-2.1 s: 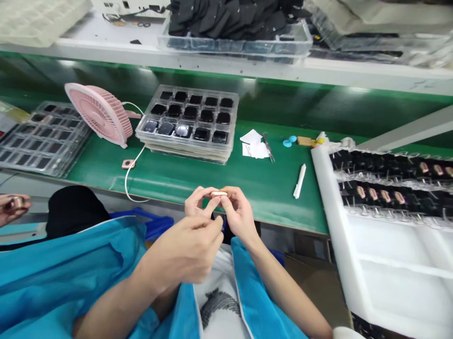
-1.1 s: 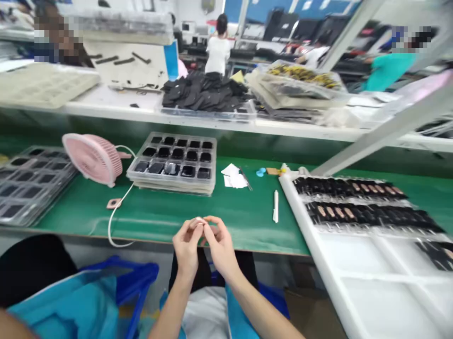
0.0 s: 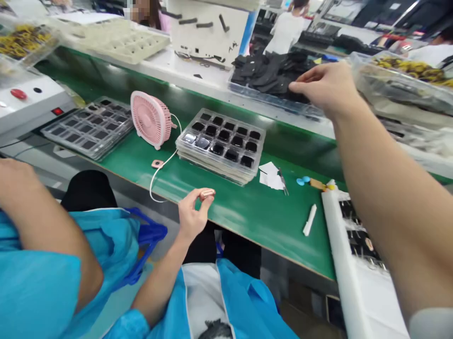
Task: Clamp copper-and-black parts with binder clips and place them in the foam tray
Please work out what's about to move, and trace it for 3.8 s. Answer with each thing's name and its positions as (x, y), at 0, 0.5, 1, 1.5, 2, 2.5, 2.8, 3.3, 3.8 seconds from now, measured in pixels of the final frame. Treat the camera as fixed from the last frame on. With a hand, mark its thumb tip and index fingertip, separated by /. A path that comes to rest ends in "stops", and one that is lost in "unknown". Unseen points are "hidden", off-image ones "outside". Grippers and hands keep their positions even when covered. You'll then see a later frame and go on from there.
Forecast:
copper square part: (207, 193) (203, 197) (211, 190) (230, 197) (232, 199) (231, 200) (230, 200) (231, 198) (230, 201)
black protective pad: hidden (326, 75) (278, 141) (233, 202) (235, 200) (233, 201) (232, 201) (231, 198) (231, 202)
left hand: (212, 199)/(213, 195) (208, 199)/(209, 196) (214, 190)/(212, 189) (233, 197)/(230, 192) (231, 197)/(232, 194) (231, 197)/(231, 195) (230, 197)/(230, 195) (233, 201)/(229, 195) (233, 203)/(228, 195)
right hand: (291, 85)/(298, 97) (326, 70)/(333, 67) unknown

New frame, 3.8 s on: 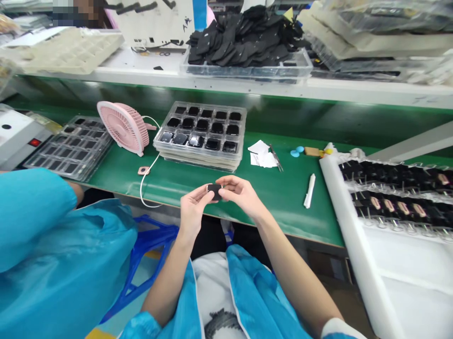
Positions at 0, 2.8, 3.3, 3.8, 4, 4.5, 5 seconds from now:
copper square part: (214, 191) (220, 186) (218, 189) (214, 186) (215, 192) (220, 197) (222, 195)
black protective pad: (214, 191) (222, 187) (220, 189) (214, 186) (214, 192) (220, 197) (223, 197)
left hand: (215, 192)/(212, 185) (230, 185)/(224, 180) (225, 187)/(223, 182) (214, 184)/(214, 181) (214, 190)/(216, 186) (223, 195)/(222, 191) (226, 196)/(224, 190)

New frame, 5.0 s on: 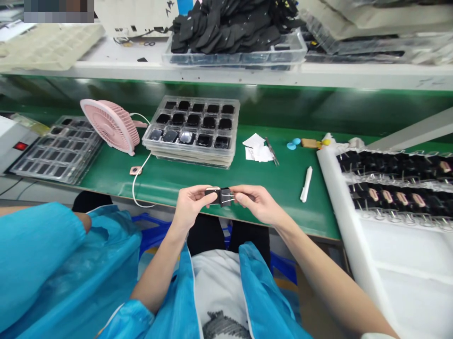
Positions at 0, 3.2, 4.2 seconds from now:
copper square part: (213, 194) (204, 195) (209, 202)
black protective pad: (214, 196) (204, 196) (209, 205)
black binder clip: (225, 197) (214, 195) (200, 204)
black binder clip: hidden (328, 186) (219, 204)
left hand: (217, 194)/(216, 188) (217, 198)/(212, 187) (214, 204)/(213, 197)
right hand: (233, 194)/(225, 193) (326, 191)/(330, 183) (228, 200)/(218, 200)

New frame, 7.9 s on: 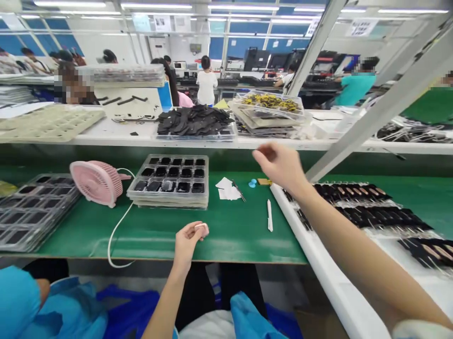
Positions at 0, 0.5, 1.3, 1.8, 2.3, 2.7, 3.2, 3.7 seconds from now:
copper square part: (202, 229) (171, 228) (175, 230) (180, 230) (185, 231) (191, 222) (196, 227) (195, 229)
black protective pad: hidden hidden hidden hidden (224, 122) (215, 180) (200, 226) (198, 228)
left hand: (205, 226)/(201, 223) (180, 229)/(176, 224) (179, 230)/(173, 228) (183, 231)/(177, 229) (188, 231)/(184, 229) (194, 224)/(188, 219) (195, 225)/(197, 222) (194, 224)/(196, 222)
right hand: (256, 152)/(257, 153) (217, 124)/(223, 127) (224, 126)/(222, 123) (221, 130)/(216, 125) (221, 128)/(218, 126) (216, 171)/(221, 167) (200, 223)/(206, 223) (198, 226)/(206, 226)

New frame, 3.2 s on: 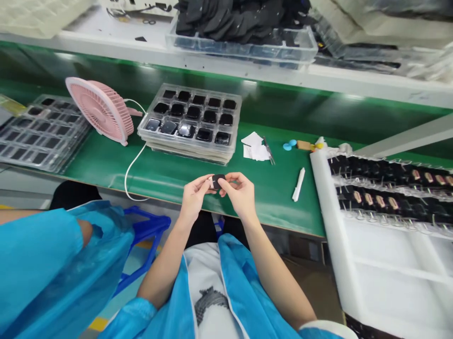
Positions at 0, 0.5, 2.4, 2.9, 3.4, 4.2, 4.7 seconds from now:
copper square part: (214, 182) (212, 184) (223, 186) (221, 185) (224, 186) stops
black protective pad: (219, 182) (216, 183) (223, 185) (221, 185) (224, 185) stops
right hand: (219, 179)/(225, 179) (216, 181)/(224, 182) (225, 186)/(226, 182) (225, 185)/(226, 183) (223, 188)/(222, 185) (232, 188)/(230, 186) (233, 187)/(232, 188)

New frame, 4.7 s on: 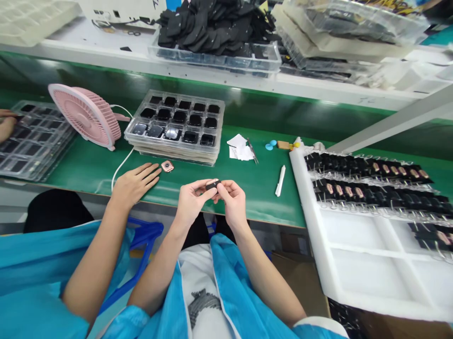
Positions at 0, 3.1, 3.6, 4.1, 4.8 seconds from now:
left hand: (218, 189)/(216, 181) (211, 184)/(211, 181) stops

